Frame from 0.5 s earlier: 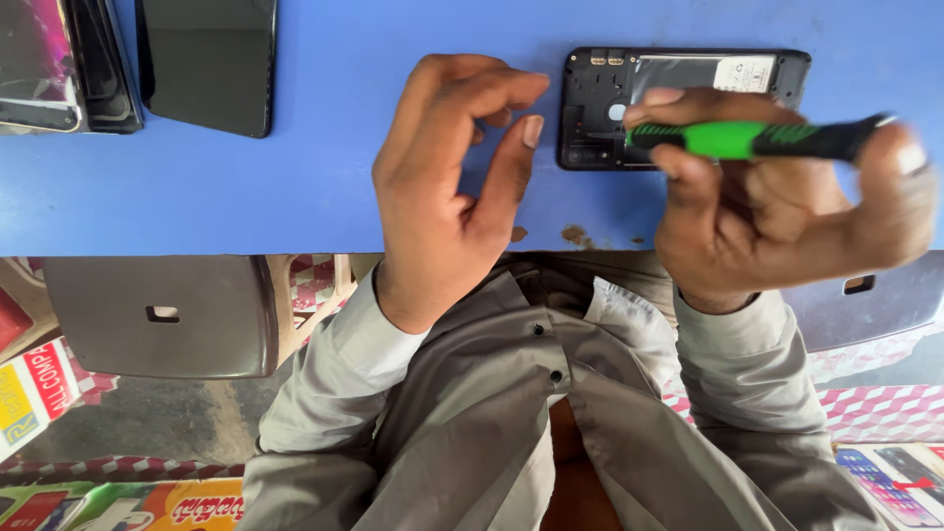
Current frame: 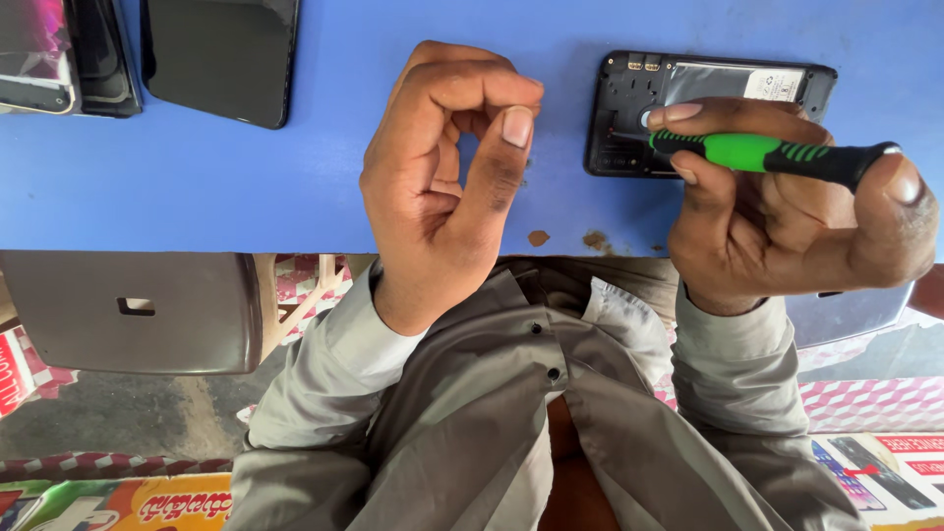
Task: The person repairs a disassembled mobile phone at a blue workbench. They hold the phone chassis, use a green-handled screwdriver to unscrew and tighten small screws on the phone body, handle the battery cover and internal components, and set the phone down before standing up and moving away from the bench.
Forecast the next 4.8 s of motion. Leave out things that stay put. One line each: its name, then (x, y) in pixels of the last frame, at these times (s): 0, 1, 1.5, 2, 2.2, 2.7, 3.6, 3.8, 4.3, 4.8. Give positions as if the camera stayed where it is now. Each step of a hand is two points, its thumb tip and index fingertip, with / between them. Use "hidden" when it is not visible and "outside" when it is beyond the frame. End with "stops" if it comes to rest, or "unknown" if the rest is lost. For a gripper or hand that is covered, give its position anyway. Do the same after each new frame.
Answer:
green and black screwdriver: (760, 152) (758, 155) (737, 154) (738, 115) (743, 121) (716, 139) (650, 46) (682, 43) (675, 102) (678, 87)
black phone chassis with white label: (708, 119) (708, 119) (708, 119) (708, 119) (708, 119) (708, 119) (722, 72) (714, 67) stops
left hand: (527, 114)/(522, 109) (553, 121)/(555, 102) (547, 123)/(548, 103) (551, 119)/(556, 99) (554, 114)/(559, 94) (589, 153)/(592, 67) (589, 163)/outside (583, 162)/outside (584, 160)/outside (580, 164)/outside
right hand: (711, 130)/(896, 179) (719, 121)/(896, 175) (657, 139)/(848, 163) (682, 130)/(888, 72) (663, 135)/(897, 82) (651, 180)/(802, 123) (627, 91)/outside (638, 108)/outside (662, 135)/(723, 121) (674, 83)/(656, 55)

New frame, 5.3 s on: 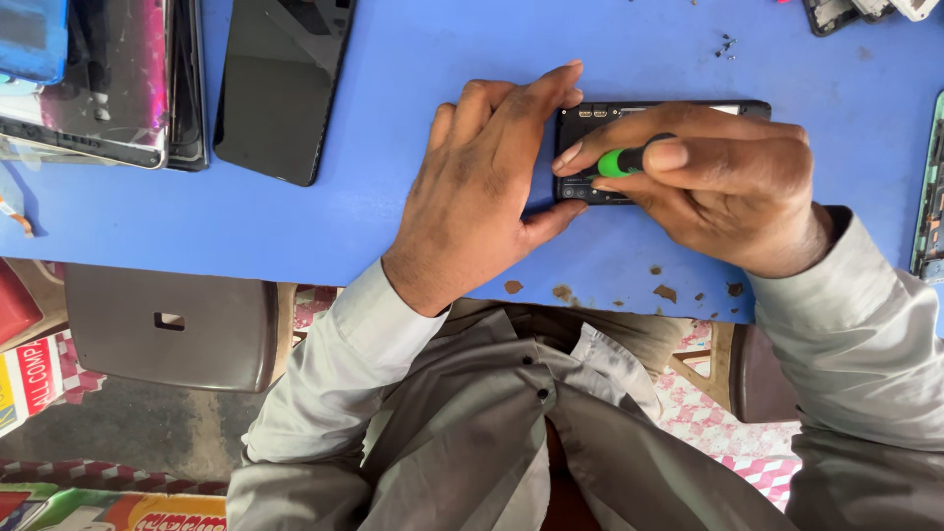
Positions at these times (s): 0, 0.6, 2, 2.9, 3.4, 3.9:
green and black screwdriver: (622, 162) (772, 24) outside outside hidden hidden
black phone chassis with white label: (661, 152) (643, 153) (636, 157) stops
left hand: (569, 217)/(572, 65) (554, 213)/(554, 67) (564, 167)/(543, 61) unknown
right hand: (598, 179)/(614, 136) (760, 45)/(810, 26) outside outside outside outside

